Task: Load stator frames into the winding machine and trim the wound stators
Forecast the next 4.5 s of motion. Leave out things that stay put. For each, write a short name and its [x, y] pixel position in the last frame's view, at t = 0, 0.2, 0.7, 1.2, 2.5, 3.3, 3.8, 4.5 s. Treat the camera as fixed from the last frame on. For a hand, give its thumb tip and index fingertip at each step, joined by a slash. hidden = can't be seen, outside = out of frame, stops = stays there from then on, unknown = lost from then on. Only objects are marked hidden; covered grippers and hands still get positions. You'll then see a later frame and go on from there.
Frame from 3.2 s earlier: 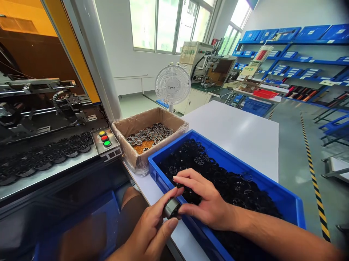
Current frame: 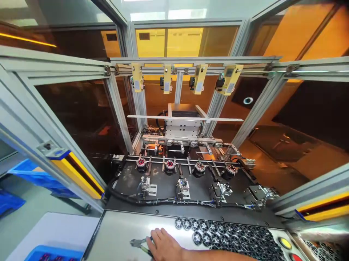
green-handled wire cutters: [140, 244] [143, 238] [121, 196] [129, 175] [139, 192] [164, 178] [177, 196] [203, 179]
right hand: outside/[145, 241] [147, 256]/[146, 246] [118, 194]/[118, 197] [126, 170]/[126, 171] [139, 194]/[135, 189] [165, 172]/[162, 174] [185, 197]/[178, 197] [206, 176]/[203, 179]

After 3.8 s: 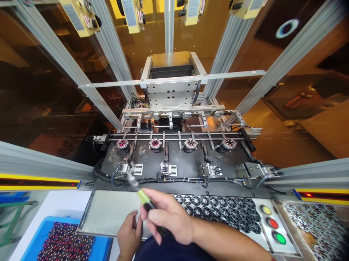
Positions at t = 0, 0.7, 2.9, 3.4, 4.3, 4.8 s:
green-handled wire cutters: [143, 198] [189, 161] [160, 218] [146, 208] [145, 212] [145, 212]
right hand: [148, 206]/[143, 202] [191, 160]/[189, 162] [170, 243]/[162, 223] [147, 242]/[147, 214] [154, 150]/[151, 144] [153, 149]/[150, 144]

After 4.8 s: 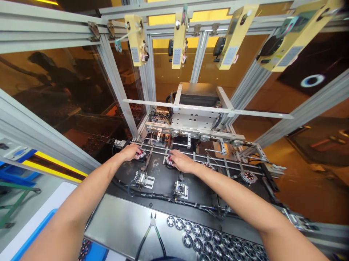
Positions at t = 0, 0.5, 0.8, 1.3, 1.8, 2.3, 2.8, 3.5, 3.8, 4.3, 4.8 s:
red-wire wound stator: [140, 154] [140, 152] [122, 190] [122, 217] [125, 213] stops
red-wire wound stator: [171, 159] [169, 162] [155, 232] [130, 218] stops
copper-wire wound stator: [206, 168] [206, 168] [206, 168] [206, 168] [206, 168] [209, 166] [211, 167] [212, 211] [201, 216] [117, 233] [121, 225]
copper-wire wound stator: [249, 176] [249, 176] [249, 176] [249, 176] [250, 175] [246, 176] [248, 177] [253, 177] [256, 175] [160, 238] [130, 229]
left hand: [141, 155]/[142, 151] [143, 152]/[143, 148] [125, 194]/[126, 194] [127, 220]/[125, 219] [195, 169]/[198, 163] [208, 172]/[210, 167] [213, 173]/[213, 169] [204, 214]/[211, 204] [196, 223]/[195, 206] [124, 231]/[115, 218] [119, 236]/[112, 224]
right hand: [169, 165]/[167, 159] [169, 171]/[168, 171] [156, 244]/[153, 241] [138, 228]/[136, 224] [249, 176]/[248, 172] [246, 179]/[243, 173] [246, 179]/[244, 172] [246, 177]/[245, 174] [248, 173]/[250, 174] [170, 242]/[165, 241] [149, 235]/[144, 231]

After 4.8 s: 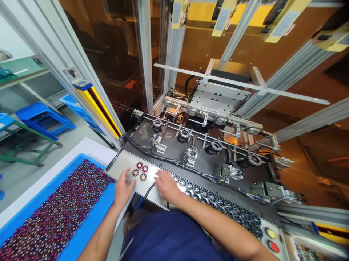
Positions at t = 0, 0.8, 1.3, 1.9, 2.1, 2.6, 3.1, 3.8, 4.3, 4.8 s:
bare black stator frame: hidden [164, 182] [165, 183] [168, 193] [165, 192] [158, 119] [158, 123] stops
left hand: [135, 178]/[130, 170] [160, 181]/[164, 177] [158, 181]/[162, 176] [167, 199]/[168, 185] [164, 200]/[167, 185] [132, 167]/[127, 161] [135, 169]/[129, 162] [135, 169]/[131, 163] [135, 173]/[127, 164] [163, 188]/[162, 180]
right hand: [159, 183]/[155, 179] [166, 189]/[163, 181] [169, 189]/[165, 181] [176, 192]/[169, 197] [172, 193]/[169, 201] [155, 121]/[154, 119] [155, 125]/[154, 122] [161, 130]/[157, 125] [179, 152]/[172, 144] [185, 203]/[183, 201]

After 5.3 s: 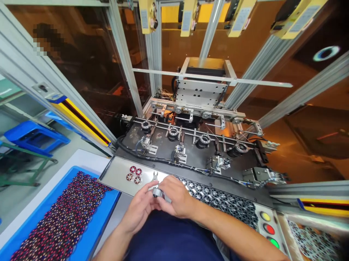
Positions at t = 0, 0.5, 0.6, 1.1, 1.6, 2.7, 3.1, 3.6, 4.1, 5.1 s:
bare black stator frame: [158, 193] [155, 191] [158, 195] [173, 151] [173, 133] stops
bare black stator frame: hidden hidden hidden [178, 175] [177, 180] [157, 165] [166, 176] [174, 194] [206, 139] [203, 140]
bare black stator frame: hidden hidden hidden [194, 203] [194, 203] [194, 203] [194, 203] [194, 203] [194, 203] [178, 200]
left hand: [153, 190]/[158, 184] [150, 190]/[156, 183] [153, 192]/[159, 184] [162, 181]/[165, 176] [172, 188]/[178, 182] [154, 169]/[155, 161] [164, 183]/[162, 173] [170, 198]/[172, 188] [185, 203]/[190, 203] [176, 206]/[178, 201]
right hand: [159, 197]/[158, 194] [162, 194]/[156, 195] [164, 193]/[159, 199] [176, 150]/[175, 155] [172, 133]/[170, 130] [176, 136]/[169, 130] [173, 181]/[167, 170] [187, 198]/[184, 201] [206, 137]/[204, 136] [203, 140]/[201, 138]

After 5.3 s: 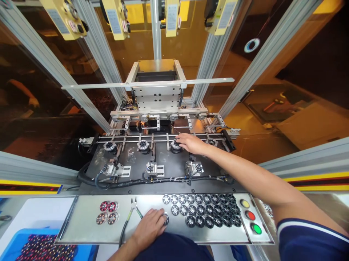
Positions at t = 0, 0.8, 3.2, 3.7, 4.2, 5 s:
bare black stator frame: [164, 219] [146, 226] [211, 143] stops
left hand: [165, 224]/[166, 220] [138, 237]/[139, 223] unknown
right hand: [181, 146]/[175, 143] [152, 249]/[137, 220] [222, 153]/[210, 143] [207, 149]/[191, 141] [191, 149]/[175, 147] unknown

